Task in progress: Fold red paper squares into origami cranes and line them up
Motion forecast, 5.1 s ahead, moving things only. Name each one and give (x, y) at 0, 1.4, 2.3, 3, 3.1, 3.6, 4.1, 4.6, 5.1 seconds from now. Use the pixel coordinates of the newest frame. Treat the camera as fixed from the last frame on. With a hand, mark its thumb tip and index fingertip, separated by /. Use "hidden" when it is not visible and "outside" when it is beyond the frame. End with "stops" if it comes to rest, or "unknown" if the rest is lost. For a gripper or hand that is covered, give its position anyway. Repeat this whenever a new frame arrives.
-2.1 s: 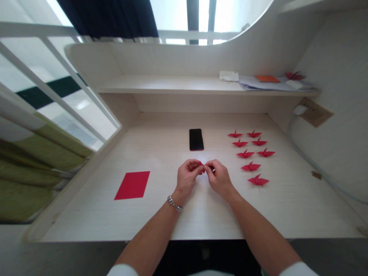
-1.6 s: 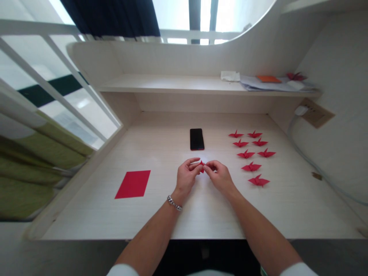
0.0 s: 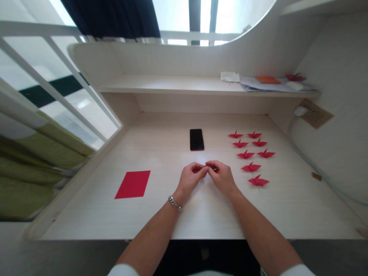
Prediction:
left hand: (208, 168)/(206, 170) (205, 169)/(204, 166) (205, 169)/(205, 174) (202, 165)/(202, 172) stops
right hand: (208, 167)/(206, 164) (207, 167)/(209, 164) (206, 171)/(208, 177) (211, 165)/(209, 170) (211, 166)/(210, 171) (211, 166)/(209, 171) (211, 166)/(209, 172) (212, 166)/(211, 171) (212, 165)/(211, 170)

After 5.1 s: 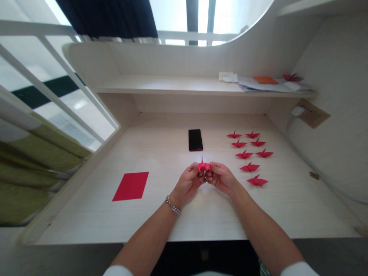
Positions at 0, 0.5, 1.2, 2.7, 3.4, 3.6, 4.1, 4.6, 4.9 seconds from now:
left hand: (198, 166)/(200, 172) (198, 166)/(200, 172) (201, 165)/(202, 171) (196, 163)/(196, 169) (196, 162)/(197, 167) (193, 160)/(197, 168) (199, 162)/(198, 167) (201, 164)/(201, 169) (204, 166)/(203, 171)
right hand: (211, 165)/(210, 170) (212, 163)/(212, 168) (221, 154)/(214, 165) (211, 161)/(210, 164) (212, 161)/(212, 163) (212, 161)/(212, 164) (217, 156)/(217, 165) (207, 165)/(207, 165) (210, 164)/(208, 165)

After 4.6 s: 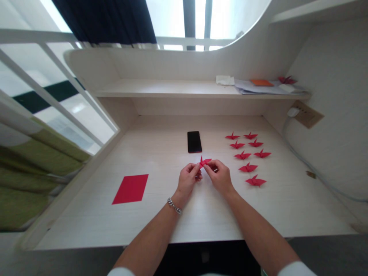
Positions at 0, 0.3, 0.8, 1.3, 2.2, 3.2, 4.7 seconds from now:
red origami crane: (203, 163) (205, 163) (247, 151) (267, 165) stops
red paper sheet: (131, 189) (131, 189) (131, 189) (131, 189) (131, 189) (131, 189) (192, 175)
left hand: (200, 165)/(200, 170) (203, 167)/(202, 172) (204, 169)/(203, 171) (208, 173)/(205, 176) (212, 180)/(208, 184) (192, 186)/(190, 188) (190, 176)/(188, 177)
right hand: (206, 166)/(206, 166) (208, 165)/(207, 166) (255, 152)/(252, 152) (272, 165)/(270, 165) (271, 168)/(269, 166) (246, 170)/(240, 172) (209, 176)/(207, 176)

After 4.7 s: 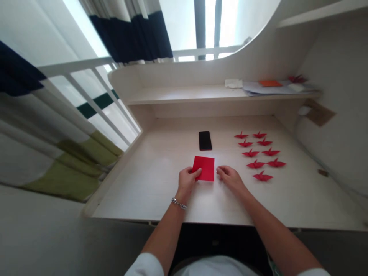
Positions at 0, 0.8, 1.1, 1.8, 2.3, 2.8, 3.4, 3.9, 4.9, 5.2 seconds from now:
red paper sheet: (204, 169) (214, 175) (214, 175) (215, 174) (211, 165) (209, 163) (213, 163) stops
left hand: (202, 169)/(200, 170) (197, 176)/(197, 174) (198, 177)/(198, 174) (211, 176)/(206, 168) (207, 166)/(205, 159) (208, 169)/(209, 162) (210, 164)/(209, 161) stops
right hand: (218, 169)/(216, 170) (224, 170)/(228, 173) (228, 170)/(230, 177) (229, 169)/(231, 177) (229, 172)/(224, 166) (218, 164)/(215, 164) (218, 163)/(219, 158) (219, 164)/(218, 161) stops

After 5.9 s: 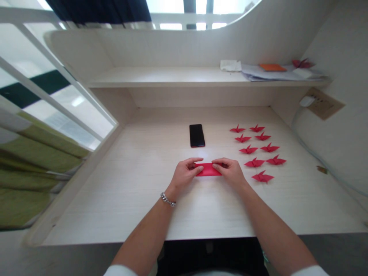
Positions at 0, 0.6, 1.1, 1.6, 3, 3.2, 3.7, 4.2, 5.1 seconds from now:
red paper sheet: (208, 169) (208, 169) (208, 170) (209, 172) (208, 181) (209, 181) (209, 175) (209, 174) (213, 164)
left hand: (204, 167)/(204, 160) (204, 168)/(204, 162) (204, 169)/(204, 164) (207, 170)/(207, 169) (209, 169)/(209, 170) (210, 169)/(209, 170) (206, 166)/(206, 166) (206, 165)/(206, 165) (209, 167)/(209, 170)

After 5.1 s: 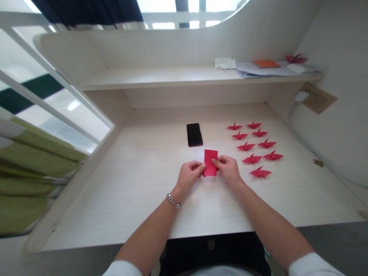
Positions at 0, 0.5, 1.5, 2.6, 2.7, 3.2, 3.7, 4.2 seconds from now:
red paper sheet: (210, 163) (211, 161) (209, 159) (202, 159) (203, 159) (206, 168) (207, 175) (207, 175)
right hand: (212, 159)/(212, 161) (212, 158)/(212, 161) (207, 166)/(208, 163) (207, 162)/(209, 167) (208, 163)/(210, 167) (209, 165)/(209, 167) (208, 169)/(209, 172) (209, 168)/(208, 170)

